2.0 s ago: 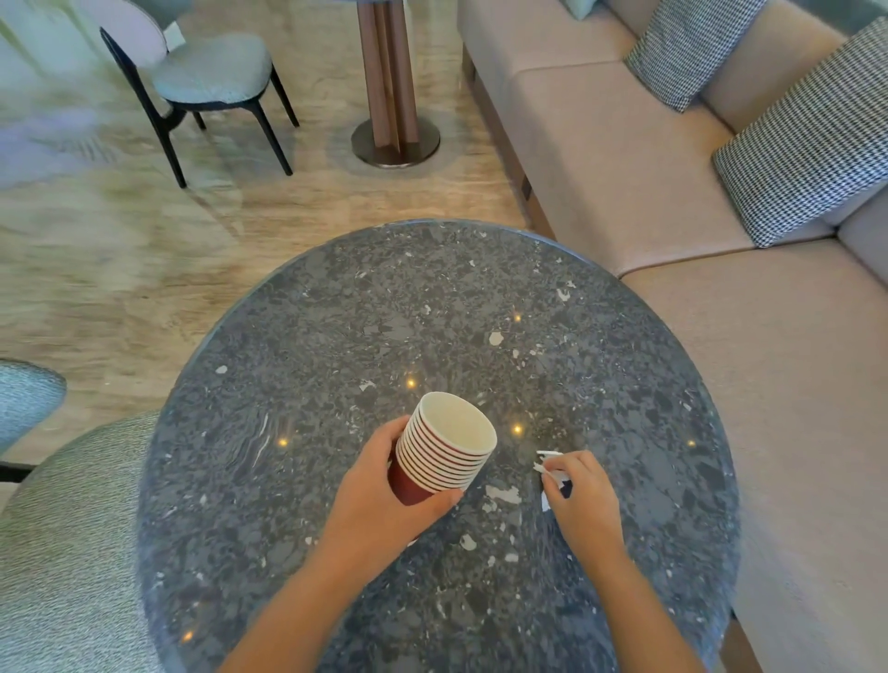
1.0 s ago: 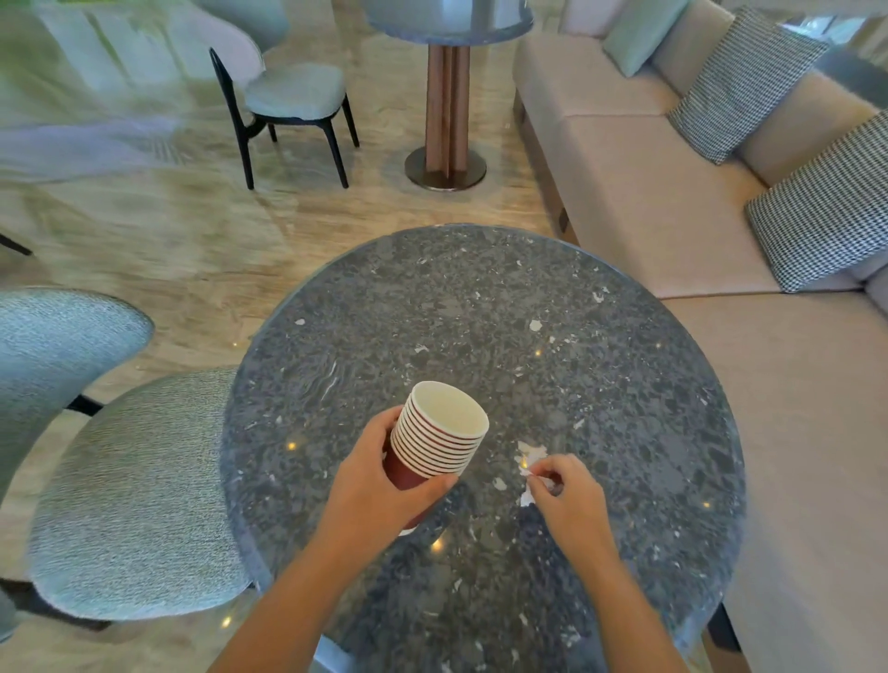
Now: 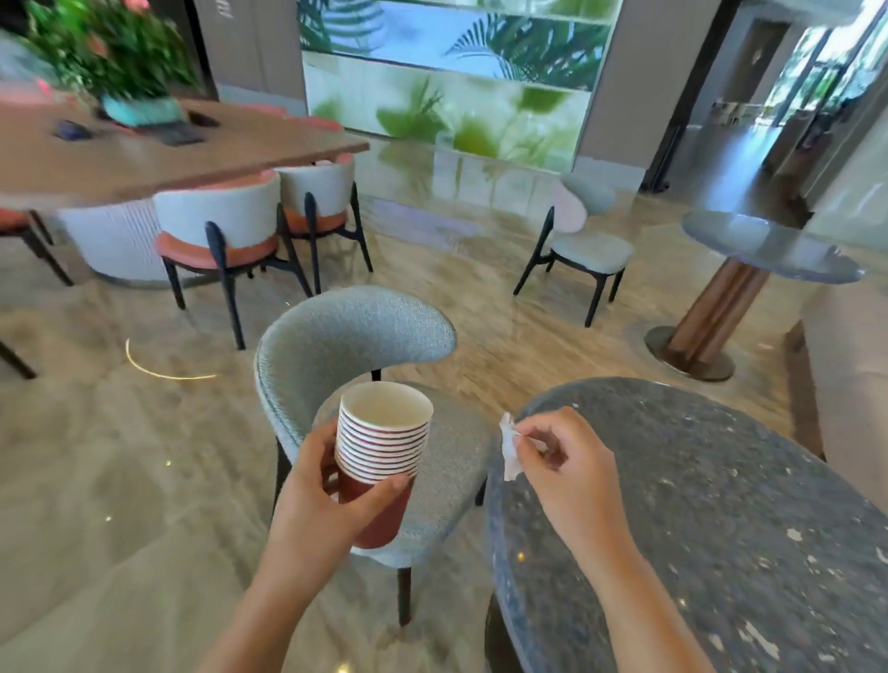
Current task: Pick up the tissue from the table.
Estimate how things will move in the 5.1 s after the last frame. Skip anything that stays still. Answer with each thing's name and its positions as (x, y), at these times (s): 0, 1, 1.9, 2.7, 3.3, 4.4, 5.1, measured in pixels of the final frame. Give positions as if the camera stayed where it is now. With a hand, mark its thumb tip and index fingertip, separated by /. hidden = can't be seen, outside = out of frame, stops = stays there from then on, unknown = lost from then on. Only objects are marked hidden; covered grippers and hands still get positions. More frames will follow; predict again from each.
stack of red paper cups: (379, 461) outside outside (87, 164) (224, 136) (349, 116) (415, 119)
crumpled white tissue: (512, 447) (34, 407) (30, 255) (146, 174) (265, 149) (370, 119) (434, 127)
left hand: (414, 487)/(365, 425) outside outside (96, 168)/(78, 157) (226, 136)/(223, 131) (349, 114)/(351, 115) (416, 118)/(416, 119)
right hand: (517, 440)/(512, 439) (49, 398)/(29, 401) (41, 257)/(25, 248) (152, 177)/(143, 168) (270, 151)/(265, 143) (373, 121)/(370, 115) (436, 129)/(434, 124)

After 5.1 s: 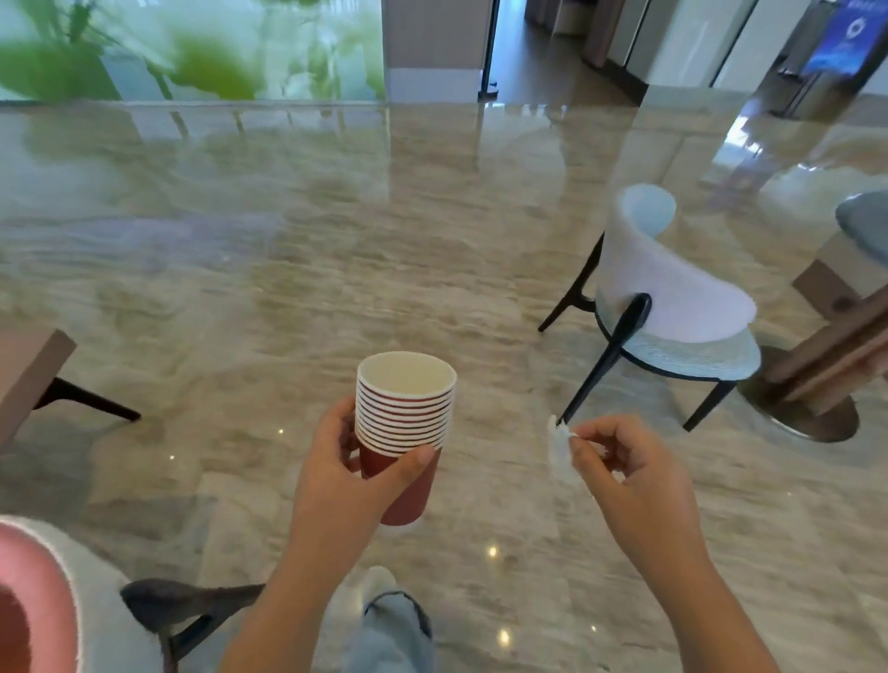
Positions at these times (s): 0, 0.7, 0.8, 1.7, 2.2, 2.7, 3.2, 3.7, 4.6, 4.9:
stack of red paper cups: (404, 436) (363, 175) (380, 162) (459, 57) (523, 58) (621, 48) (640, 40) (682, 38) (786, 41) (816, 35)
crumpled white tissue: (562, 448) (425, 181) (433, 162) (495, 68) (550, 60) (645, 57) (661, 48) (699, 48) (801, 54) (832, 37)
left hand: (435, 463)/(379, 397) (377, 183)/(354, 163) (393, 168)/(371, 151) (464, 61)/(456, 52) (525, 59)/(523, 56) (620, 51)/(620, 45) (641, 42)/(640, 36) (683, 40)/(683, 35) (787, 41)/(788, 40) (816, 35)/(818, 33)
right hand: (567, 443)/(570, 441) (429, 184)/(427, 171) (437, 164)/(435, 152) (499, 71)/(497, 61) (554, 66)/(552, 51) (648, 61)/(647, 51) (664, 50)/(664, 43) (701, 51)/(702, 43) (803, 58)/(804, 49) (835, 40)/(836, 33)

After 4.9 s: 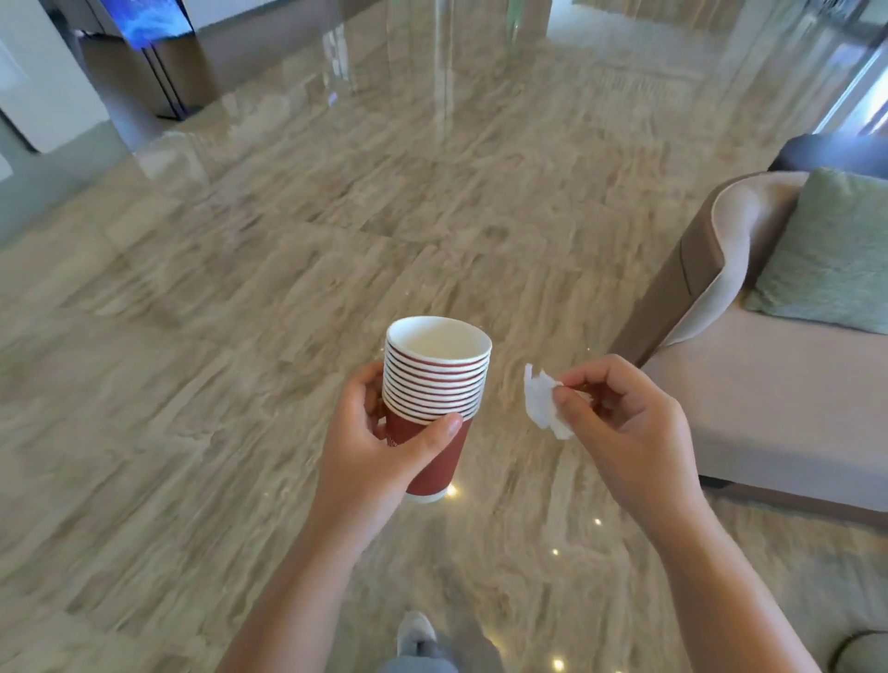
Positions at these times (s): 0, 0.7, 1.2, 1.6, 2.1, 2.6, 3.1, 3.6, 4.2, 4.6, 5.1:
stack of red paper cups: (433, 405) (551, 135) (548, 76) (536, 29) (578, 16) outside outside outside outside outside outside
crumpled white tissue: (544, 401) (600, 158) (591, 94) (574, 29) (611, 17) outside outside outside outside outside outside
left hand: (458, 431)/(408, 365) (564, 137)/(539, 125) (556, 79)/(540, 71) (542, 31)/(532, 25) (582, 13)/(573, 14) outside outside outside outside outside outside
right hand: (554, 395)/(558, 397) (604, 160)/(606, 147) (595, 97)/(595, 86) (577, 33)/(577, 22) (615, 20)/(614, 11) outside outside outside outside outside outside

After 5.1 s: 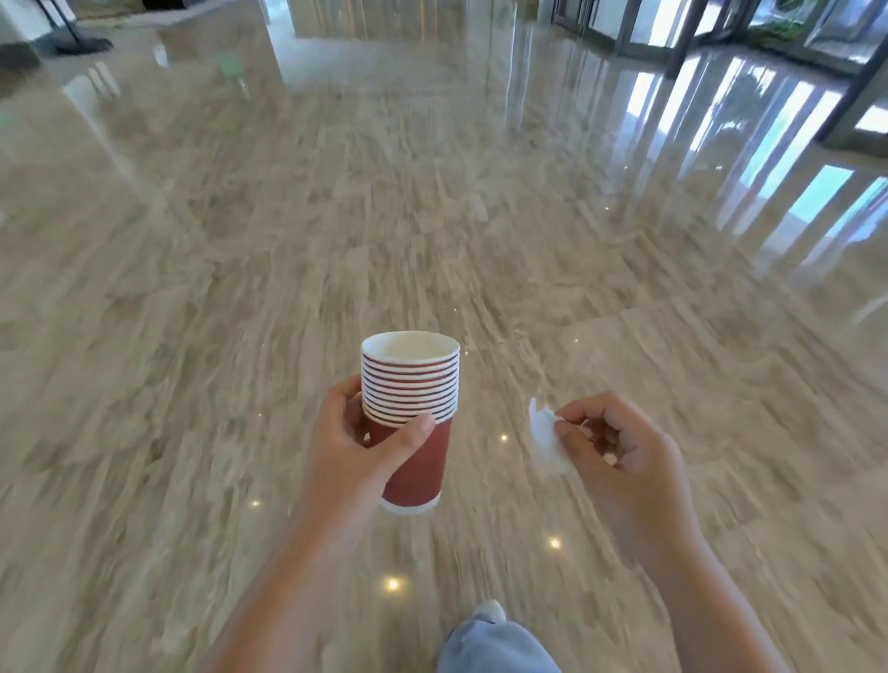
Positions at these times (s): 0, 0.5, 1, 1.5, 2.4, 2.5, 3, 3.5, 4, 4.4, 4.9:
stack of red paper cups: (409, 419) (479, 202) (492, 81) (551, 21) outside outside outside outside outside outside outside
crumpled white tissue: (547, 434) (556, 221) (537, 91) (585, 34) outside outside outside outside outside outside outside
left hand: (429, 435)/(389, 379) (491, 203)/(462, 191) (501, 79)/(484, 73) (558, 25)/(544, 14) outside outside outside outside outside outside outside
right hand: (554, 434)/(556, 427) (562, 226)/(561, 213) (541, 95)/(540, 83) (588, 40)/(588, 25) outside outside outside outside outside outside outside

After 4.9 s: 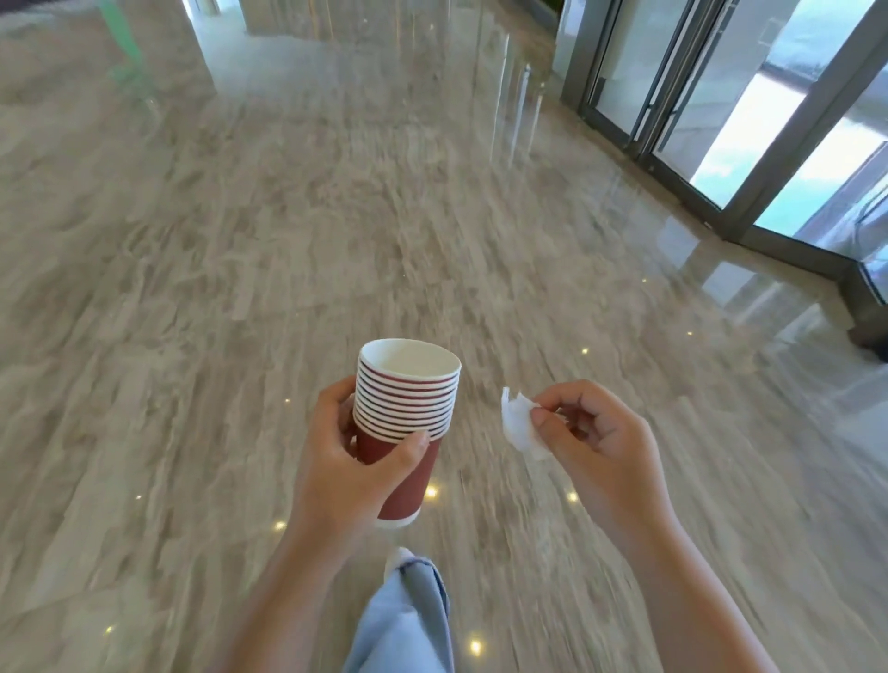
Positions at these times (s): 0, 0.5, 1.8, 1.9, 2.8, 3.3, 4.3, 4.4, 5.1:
stack of red paper cups: (402, 427) (383, 171) outside (407, 1) outside outside outside outside outside
crumpled white tissue: (522, 423) (441, 174) outside (435, 1) outside outside outside outside outside
left hand: (425, 443)/(375, 378) (391, 174)/(372, 154) (409, 2)/outside (411, 1)/outside outside outside outside outside outside
right hand: (531, 418)/(532, 417) (448, 178)/(444, 162) (436, 2)/outside (438, 5)/outside outside outside outside outside outside

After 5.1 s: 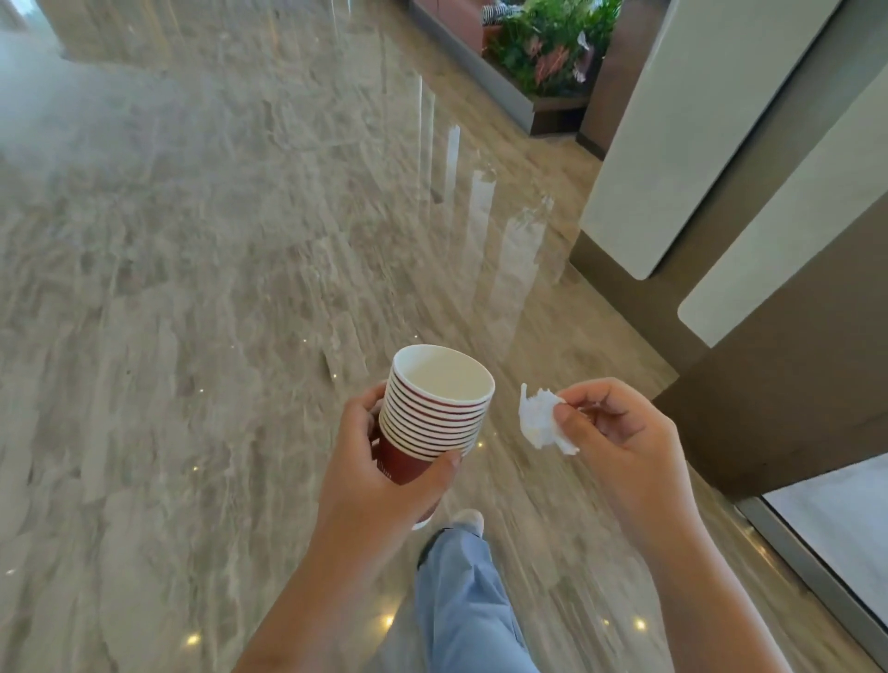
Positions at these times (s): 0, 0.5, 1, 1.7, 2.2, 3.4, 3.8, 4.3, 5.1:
stack of red paper cups: (431, 427) (522, 123) (507, 85) (532, 22) outside outside outside outside outside
crumpled white tissue: (542, 419) (568, 161) (556, 89) (569, 26) outside outside outside outside outside
left hand: (461, 470)/(409, 389) (537, 147)/(510, 113) (519, 86)/(499, 78) (539, 22)/(527, 16) outside outside outside outside outside
right hand: (551, 410)/(553, 407) (572, 161)/(574, 151) (560, 91)/(560, 77) (572, 27)/(572, 18) outside outside outside outside outside

